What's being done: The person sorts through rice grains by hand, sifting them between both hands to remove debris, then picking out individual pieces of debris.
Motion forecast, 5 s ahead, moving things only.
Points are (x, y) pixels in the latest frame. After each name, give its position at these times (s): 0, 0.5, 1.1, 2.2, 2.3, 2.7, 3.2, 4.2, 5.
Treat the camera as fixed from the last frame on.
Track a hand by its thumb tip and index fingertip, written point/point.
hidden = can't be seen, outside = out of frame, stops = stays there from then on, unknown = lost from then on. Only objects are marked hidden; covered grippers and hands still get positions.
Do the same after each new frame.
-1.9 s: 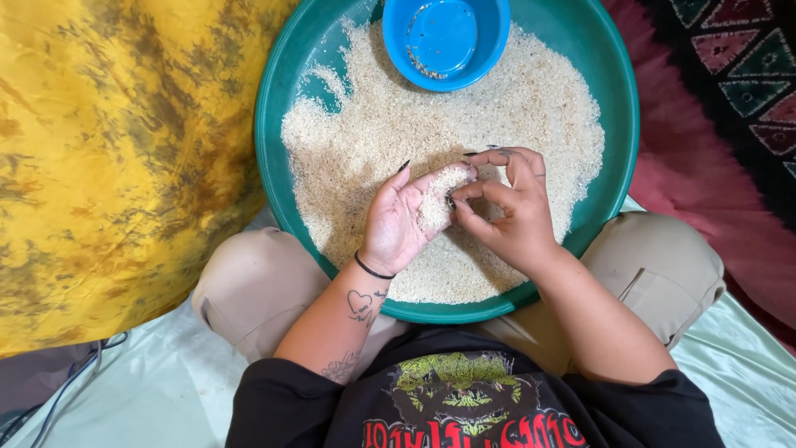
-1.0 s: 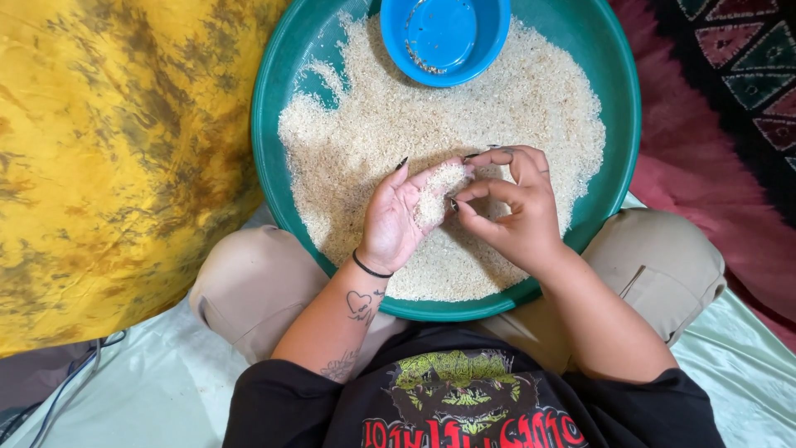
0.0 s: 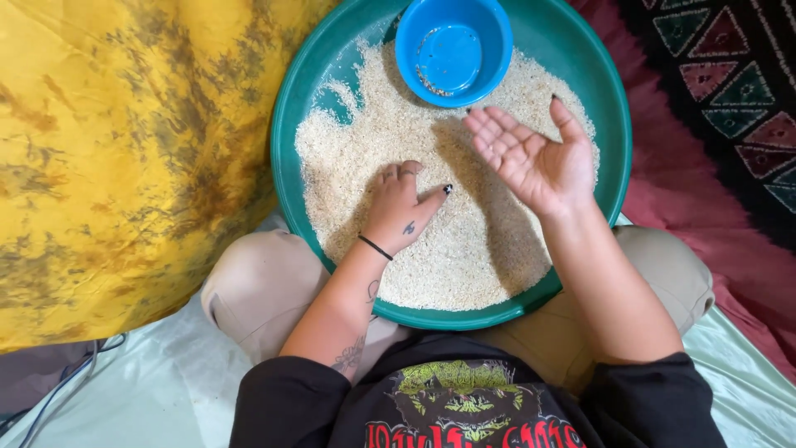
white rice grains: (445, 187) (445, 187) (432, 179) (441, 181) (442, 181) (483, 181) (445, 197) (437, 206) (440, 201)
left hand: (446, 189)/(421, 171) (442, 194)/(419, 169) (432, 189)/(417, 166) (408, 158)/(426, 156) (405, 159)/(431, 155) (418, 156)/(431, 153) (380, 158)/(452, 162) (383, 163)/(466, 161) (384, 159)/(465, 158)
right hand: (555, 101)/(493, 104) (506, 75)/(499, 20) (511, 196)/(499, 156) (496, 152)/(465, 148) (497, 155)/(470, 155) (502, 156)/(470, 151) (508, 170)/(460, 153) (455, 216)/(459, 210) (468, 194)/(470, 189)

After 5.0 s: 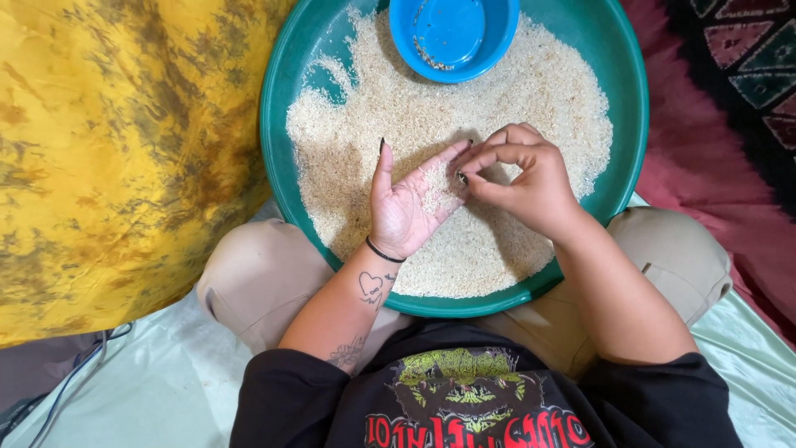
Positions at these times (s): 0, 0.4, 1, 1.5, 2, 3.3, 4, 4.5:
white rice grains: (438, 187) (436, 181) (434, 188) (438, 179) (439, 180) (438, 167) (439, 177) (431, 176)
left hand: (377, 145)/(463, 141) (374, 145)/(454, 141) (370, 150)/(465, 142) (376, 153)/(470, 145) (378, 153)/(471, 145) (444, 183)/(426, 150) (427, 162)/(446, 144) (413, 160)/(452, 133)
right hand: (465, 179)/(467, 173) (498, 99)/(492, 82) (452, 203)/(456, 195) (431, 214)/(434, 207) (432, 215)/(437, 210) (505, 163)/(499, 139) (499, 169)/(489, 146) (484, 182)/(478, 163)

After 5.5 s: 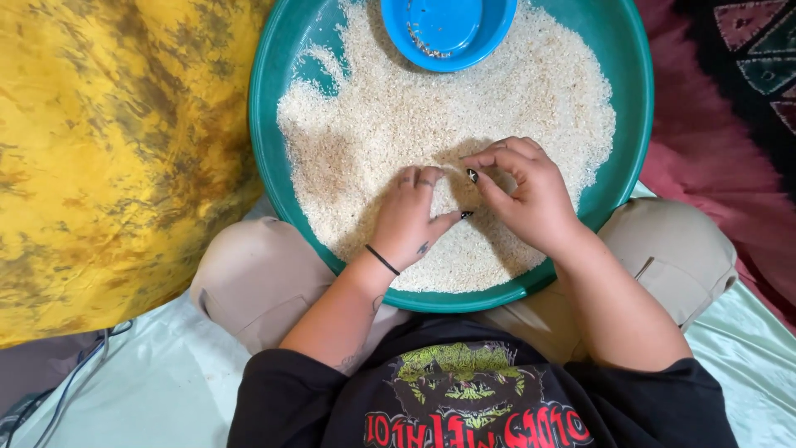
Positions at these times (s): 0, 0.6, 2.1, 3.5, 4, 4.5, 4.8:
white rice grains: (444, 189) (444, 196) (429, 189) (435, 171) stops
left hand: (458, 215)/(437, 174) (438, 174)/(455, 171) (381, 154)/(465, 157) (353, 152)/(456, 139) (348, 159)/(457, 134) (349, 160)/(457, 134) (344, 156)/(451, 133)
right hand: (477, 177)/(472, 169) (480, 180)/(470, 168) (426, 202)/(422, 197) (443, 191)/(437, 182) (426, 210)/(435, 201) stops

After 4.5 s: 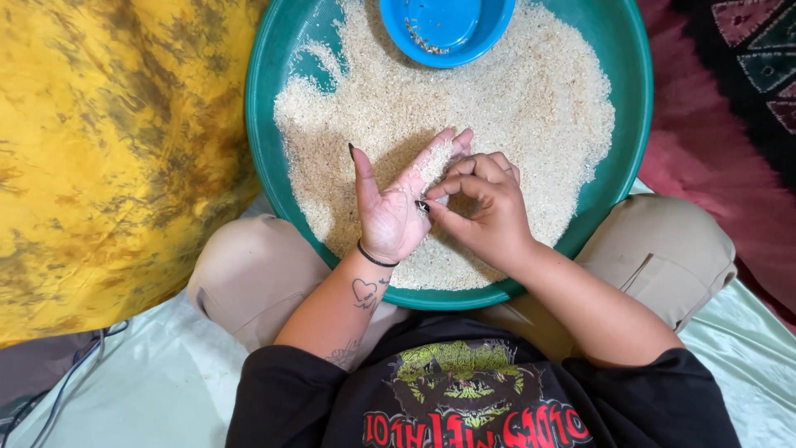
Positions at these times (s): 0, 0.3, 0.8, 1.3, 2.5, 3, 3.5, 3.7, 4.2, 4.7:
white rice grains: (430, 167) (430, 166) (440, 155) (436, 161) (468, 172) (444, 186) (429, 185) (430, 185) (442, 152) (442, 152)
left hand: (345, 156)/(454, 129) (340, 152)/(448, 128) (436, 165)/(400, 133) (441, 181)/(424, 143) (415, 148)/(435, 135) (377, 149)/(444, 146) (369, 146)/(461, 135) (368, 147)/(460, 134) (442, 152)/(432, 131) (445, 171)/(428, 122)
right hand: (424, 205)/(431, 195) (426, 203)/(431, 197) (502, 143)/(489, 134) (497, 136)/(493, 112) (495, 184)/(461, 145) (500, 156)/(451, 143) (439, 208)/(441, 192) (438, 194)/(440, 190) (491, 138)/(479, 137) outside

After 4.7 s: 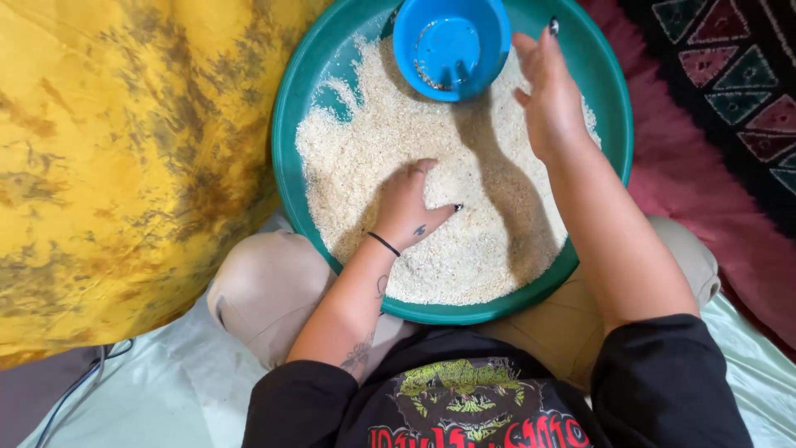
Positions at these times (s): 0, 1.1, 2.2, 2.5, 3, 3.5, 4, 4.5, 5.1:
white rice grains: (443, 184) (447, 184) (429, 199) (445, 181) stops
left hand: (450, 206)/(434, 162) (429, 180)/(430, 168) (419, 171)/(454, 165) (430, 182)/(441, 155) (429, 234)/(431, 220) (435, 210)/(439, 215) (422, 198)/(424, 193) (428, 222)/(423, 207) (425, 203)/(427, 210)
right hand: (552, 41)/(514, 35) (481, 186)/(468, 150) (448, 203)/(448, 202) (480, 185)/(475, 182) (505, 166)/(467, 158) (488, 187)/(464, 173) (433, 210)/(435, 204) (480, 177)/(460, 174) (470, 195)/(459, 182)

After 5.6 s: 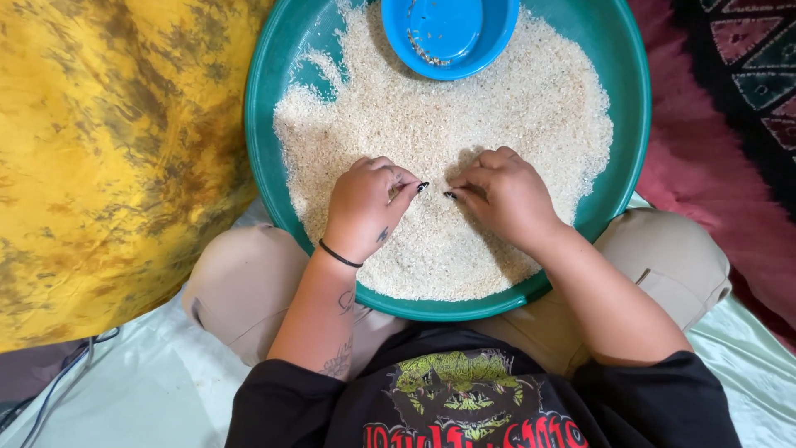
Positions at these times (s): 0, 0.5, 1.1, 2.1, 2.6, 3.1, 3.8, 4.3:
left hand: (414, 186)/(412, 192) (414, 188)/(409, 190) (402, 176)/(408, 180) (393, 174)/(396, 169) (401, 185)/(403, 186) (417, 180)/(416, 178) (406, 158)/(411, 160) (409, 184)/(395, 160)
right hand: (457, 195)/(460, 186) (470, 170)/(467, 183) (469, 162)/(465, 164) (492, 136)/(475, 138) (470, 79)/(466, 68) (451, 157)/(415, 161) (476, 147)/(438, 146) (497, 11)/outside

